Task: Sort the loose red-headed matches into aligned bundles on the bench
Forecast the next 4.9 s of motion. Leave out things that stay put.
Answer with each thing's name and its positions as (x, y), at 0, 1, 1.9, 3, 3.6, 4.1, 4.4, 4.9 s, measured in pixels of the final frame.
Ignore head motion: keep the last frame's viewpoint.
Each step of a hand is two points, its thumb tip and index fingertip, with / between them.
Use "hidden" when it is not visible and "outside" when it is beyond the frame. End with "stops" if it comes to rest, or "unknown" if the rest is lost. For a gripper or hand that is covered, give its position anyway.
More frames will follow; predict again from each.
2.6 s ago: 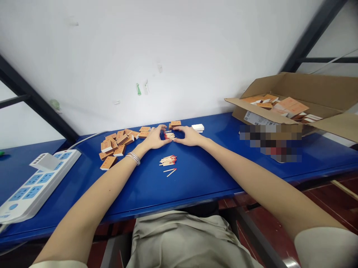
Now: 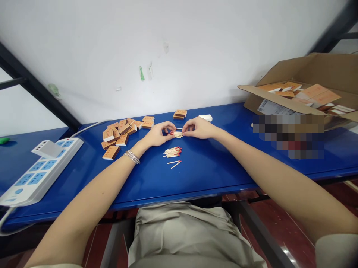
right hand: (183, 134)/(182, 134) (183, 134)/(182, 133) (186, 127)/(184, 128) (185, 129)/(184, 130) (176, 138)/(176, 138) (178, 134)/(176, 135) (182, 127)/(182, 127) (183, 130)/(180, 125)

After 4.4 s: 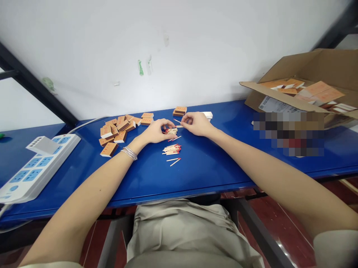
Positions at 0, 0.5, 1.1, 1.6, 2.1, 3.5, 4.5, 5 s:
left hand: (177, 138)/(175, 128) (177, 140)/(175, 130) (167, 139)/(170, 131) stops
right hand: (182, 124)/(181, 124) (182, 128)/(180, 122) (176, 130)/(175, 129) (179, 125)/(180, 127) (176, 132)/(175, 132) (178, 130)/(177, 131) (182, 126)/(181, 128) (175, 133)/(173, 134)

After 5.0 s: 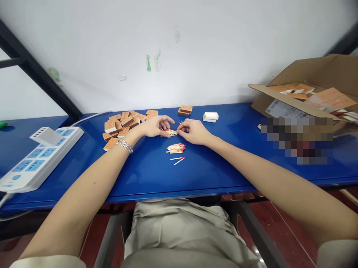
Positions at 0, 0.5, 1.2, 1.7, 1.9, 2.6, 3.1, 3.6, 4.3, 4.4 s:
right hand: (179, 131)/(178, 133) (184, 125)/(185, 126) (178, 131)/(176, 133) (184, 127)/(182, 127) (179, 132)/(177, 132) (181, 131)/(179, 132) (184, 129)/(182, 129) (182, 132)/(182, 133) stops

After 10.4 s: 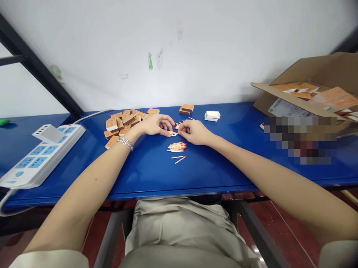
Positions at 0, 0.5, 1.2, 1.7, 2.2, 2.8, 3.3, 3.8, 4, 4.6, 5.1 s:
right hand: (181, 133)/(179, 135) (182, 131)/(181, 133) (177, 133)/(175, 135) (185, 125)/(184, 126) (178, 132)/(177, 133) (181, 128)/(181, 131) (183, 130)/(183, 131) (183, 126)/(182, 126) (174, 134)/(175, 134) (179, 132)/(178, 132) (179, 131)/(178, 134)

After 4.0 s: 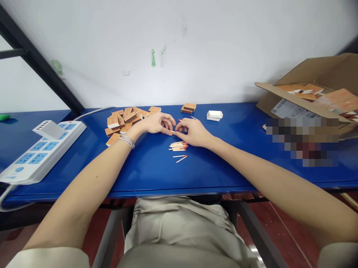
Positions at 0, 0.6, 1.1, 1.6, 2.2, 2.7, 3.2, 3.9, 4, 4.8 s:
right hand: (175, 133)/(176, 133) (180, 131)/(179, 131) (181, 130)/(180, 133) (182, 127)/(181, 127) (186, 125)/(185, 125) (178, 132)/(177, 134) (184, 130)/(183, 133) (180, 134)/(178, 136) (183, 131)/(181, 132) (177, 134)/(177, 137)

